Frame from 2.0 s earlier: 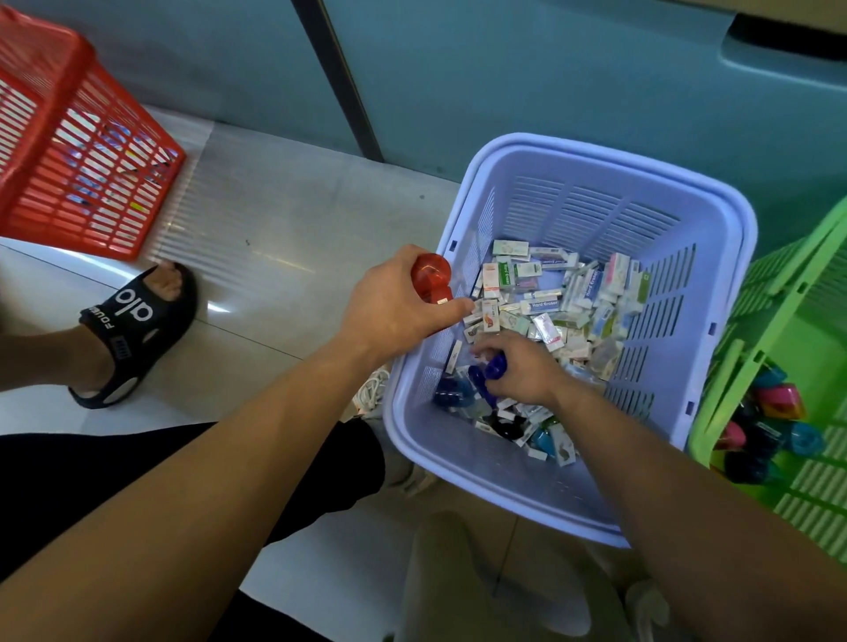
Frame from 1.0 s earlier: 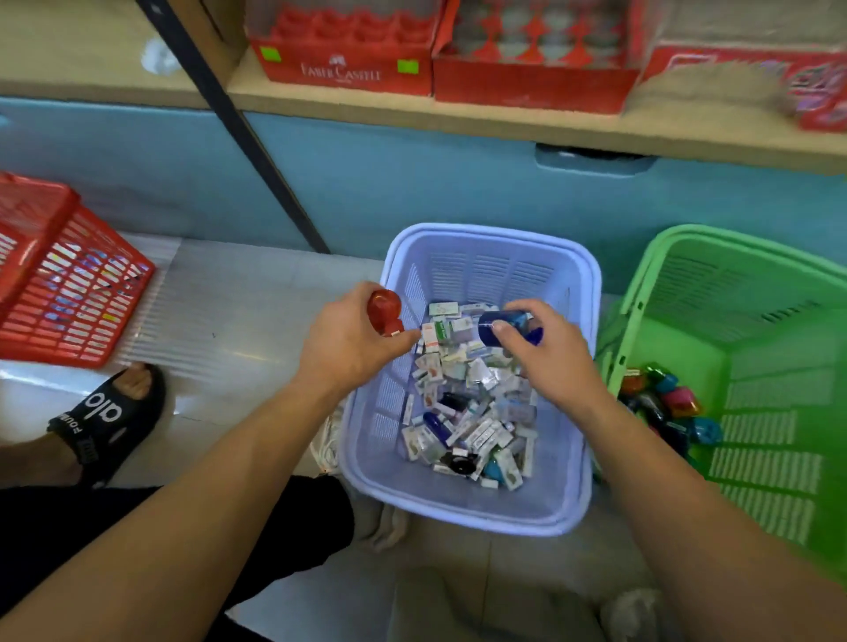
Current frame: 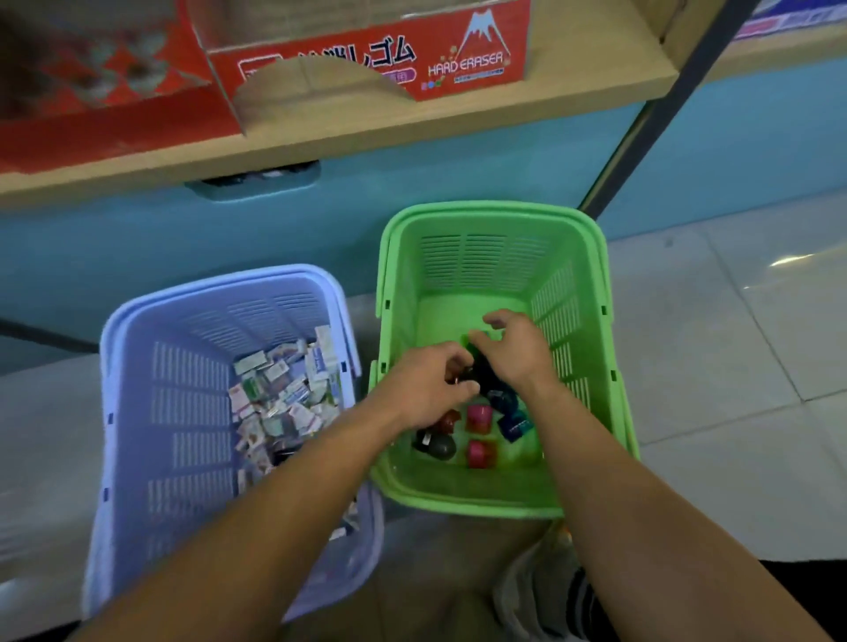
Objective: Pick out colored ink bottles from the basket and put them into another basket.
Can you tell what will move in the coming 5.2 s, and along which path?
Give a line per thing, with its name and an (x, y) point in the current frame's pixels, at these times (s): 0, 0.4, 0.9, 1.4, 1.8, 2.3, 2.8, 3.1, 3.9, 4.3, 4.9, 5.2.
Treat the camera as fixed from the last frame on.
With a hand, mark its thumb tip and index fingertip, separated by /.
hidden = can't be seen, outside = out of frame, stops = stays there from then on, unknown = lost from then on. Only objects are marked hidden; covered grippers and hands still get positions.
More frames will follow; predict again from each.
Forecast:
purple ink bottle: (271, 498) (271, 498) (272, 492) (274, 486) (275, 482) (288, 469) (281, 444) (284, 456) (280, 464) (145, 453) (90, 445) (86, 433)
black ink bottle: (306, 525) (306, 525) (306, 525) (306, 525) (306, 525) (306, 525) (306, 525) (306, 525) (306, 525) (306, 525) (288, 507) (269, 525)
left hand: (476, 388)/(474, 364) (236, 456)/(228, 449) (279, 506)/(276, 478) (283, 524)/(272, 469) (260, 491)/(267, 464) (285, 502)/(291, 453) (283, 457)/(276, 434) (285, 481)/(282, 449) (286, 492)/(282, 456) (167, 493)/(156, 437) (134, 458)/(96, 423) (132, 444)/(91, 414)
right hand: (469, 333)/(484, 320) (296, 396)/(309, 358) (325, 436)/(326, 391) (327, 433)/(324, 397) (326, 435)/(323, 399) (326, 434)/(324, 402) (324, 432)/(322, 404) (325, 432)/(323, 406) (326, 433)/(322, 410) (252, 476)/(249, 453) (275, 488)/(270, 497) (265, 548)/(288, 516)

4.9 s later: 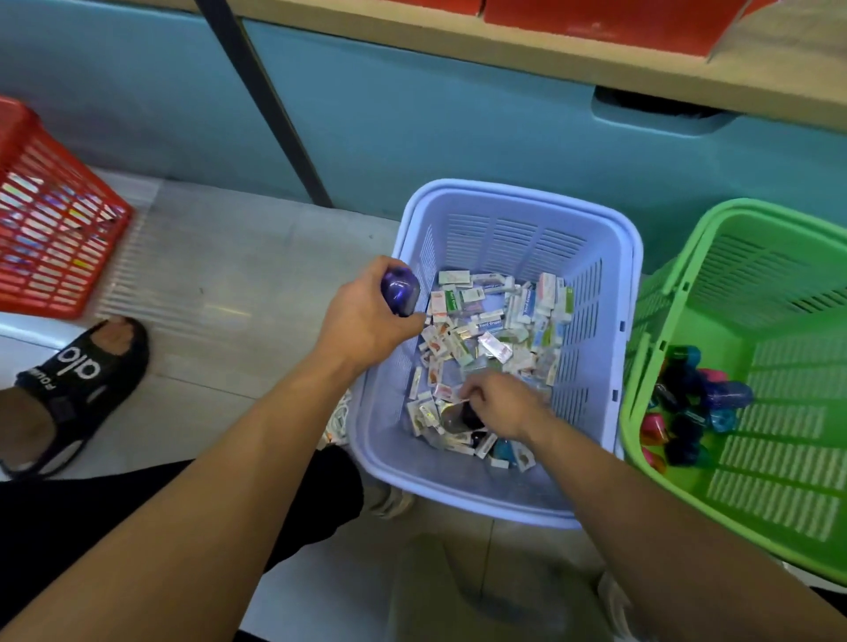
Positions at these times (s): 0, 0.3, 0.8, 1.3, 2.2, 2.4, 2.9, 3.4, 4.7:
purple ink bottle: (400, 290) (400, 278) (404, 281) (712, 354) hidden hidden hidden hidden hidden
black ink bottle: (463, 417) (438, 423) (448, 390) (780, 409) hidden hidden hidden hidden hidden
left hand: (425, 317)/(407, 273) (428, 304)/(405, 263) (434, 308)/(411, 262) (722, 403)/(726, 341) (571, 336)/(573, 325) (497, 425)/(503, 415) (506, 457)/(511, 420) (482, 406)/(483, 390) (461, 378)/(462, 375)
right hand: (469, 396)/(458, 401) (444, 441)/(461, 424) (434, 402)/(437, 383) (778, 370)/(754, 377) (678, 344)/(693, 312) (595, 386)/(639, 335) (597, 395)/(639, 347) (584, 396)/(626, 346) (588, 397)/(633, 348)

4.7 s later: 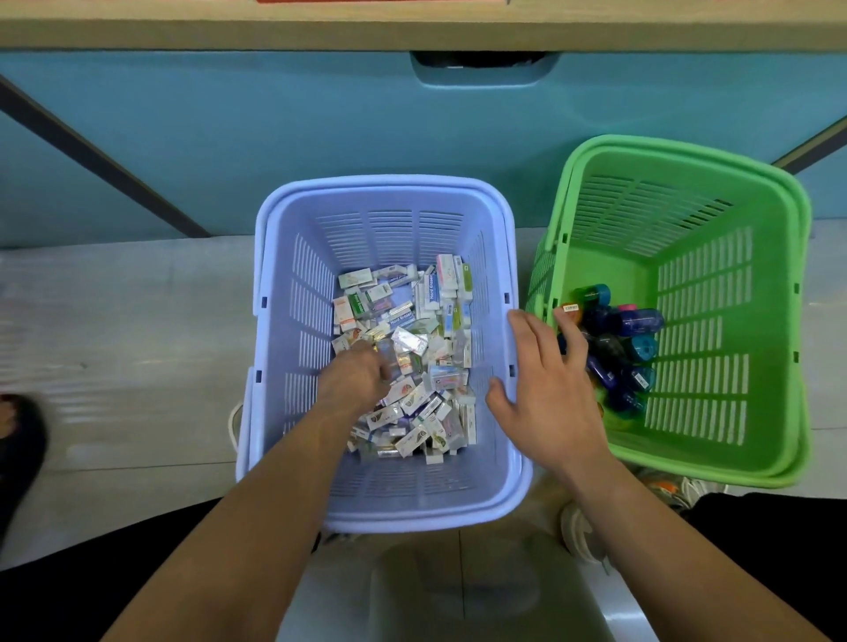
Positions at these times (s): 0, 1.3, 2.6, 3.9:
indigo ink bottle: hidden (421, 401) (404, 400) (630, 372)
left hand: (387, 383)/(386, 380) (371, 429)/(378, 423) (337, 336)/(338, 323) (612, 377)/(630, 331)
right hand: (498, 376)/(526, 316) (493, 378)/(521, 316) (404, 418)/(410, 385) (666, 359)/(658, 338)

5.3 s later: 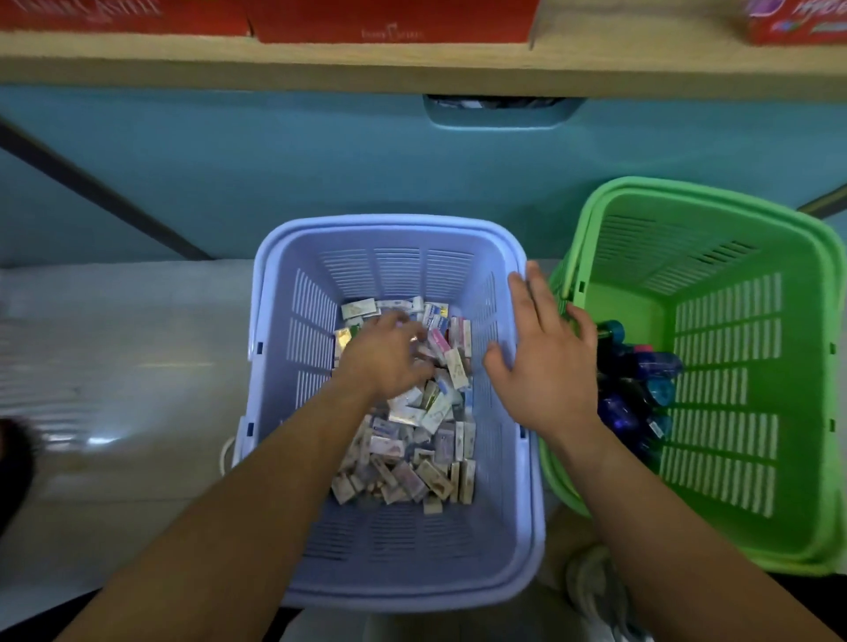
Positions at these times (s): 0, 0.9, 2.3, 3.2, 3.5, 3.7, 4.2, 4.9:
orange-red ink bottle: hidden hidden (297, 364) (333, 356) (335, 352) (334, 338) (329, 327) (321, 311)
black ink bottle with smoky cap: hidden hidden (453, 377) (422, 368) (407, 350) (402, 349) (380, 377) (342, 293)
left hand: (431, 362)/(426, 333) (454, 348)/(459, 330) (325, 369)/(306, 355) (358, 355)/(338, 345) (361, 349)/(339, 337) (362, 336)/(343, 325) (409, 408)/(413, 358) (347, 310)/(341, 286)
right hand: (495, 343)/(519, 280) (497, 345)/(519, 282) (401, 402)/(448, 365) (410, 367)/(432, 363) (400, 357)/(409, 343) (396, 362)/(402, 335) (411, 367)/(407, 355) (369, 400)/(412, 355)

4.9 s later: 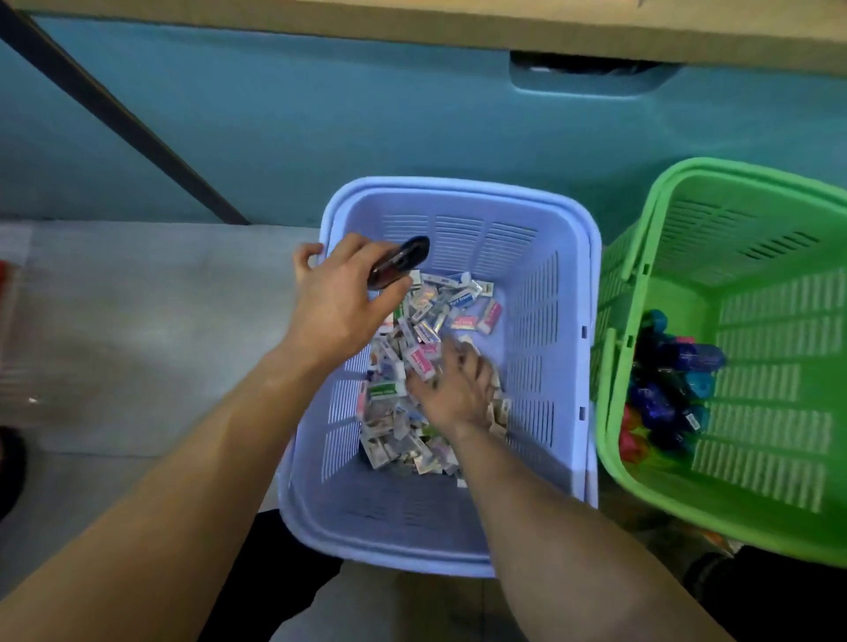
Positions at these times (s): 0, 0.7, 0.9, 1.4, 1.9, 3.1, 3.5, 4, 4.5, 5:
orange-red ink bottle: (377, 278) (466, 294) (496, 300) (585, 316) (751, 344) hidden hidden hidden hidden hidden
black ink bottle with smoky cap: (400, 261) (414, 263) (482, 313) (614, 337) (741, 363) hidden hidden hidden hidden hidden
left hand: (405, 277)/(397, 254) (425, 281)/(415, 258) (505, 339)/(495, 310) (626, 370)/(615, 303) (713, 354)/(715, 290) (452, 392)/(461, 364) (486, 472)/(502, 409) (465, 371)/(468, 327) (464, 418)/(482, 368) (449, 454)/(479, 444)
right hand: (407, 373)/(450, 332) (456, 318)/(454, 293) (496, 293)/(497, 263) (631, 303)/(623, 289) (740, 347)/(751, 335) (557, 373)/(584, 303) stops

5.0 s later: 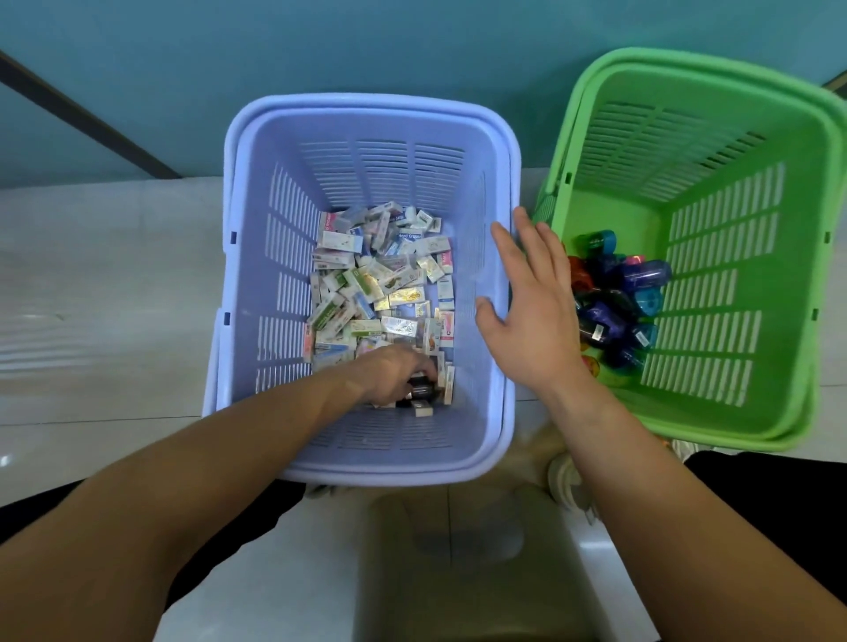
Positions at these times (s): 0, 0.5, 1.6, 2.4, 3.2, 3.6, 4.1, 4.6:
dark gray ink bottle: (420, 389) (418, 391) (225, 252) (279, 269) (275, 252) (264, 243) (224, 208) (251, 205)
left hand: (404, 390)/(434, 379) (400, 405)/(431, 385) (250, 260)/(219, 242) (305, 280)/(279, 258) (303, 260)/(279, 241) (293, 247)/(261, 232) (252, 202)/(221, 198) (278, 197)/(240, 189)
right hand: (483, 297)/(503, 224) (481, 299)/(500, 227) (330, 390)/(311, 356) (378, 379)/(381, 370) (380, 394)/(394, 382) (338, 363)/(321, 303) (320, 278)/(321, 228) (344, 394)/(340, 345)

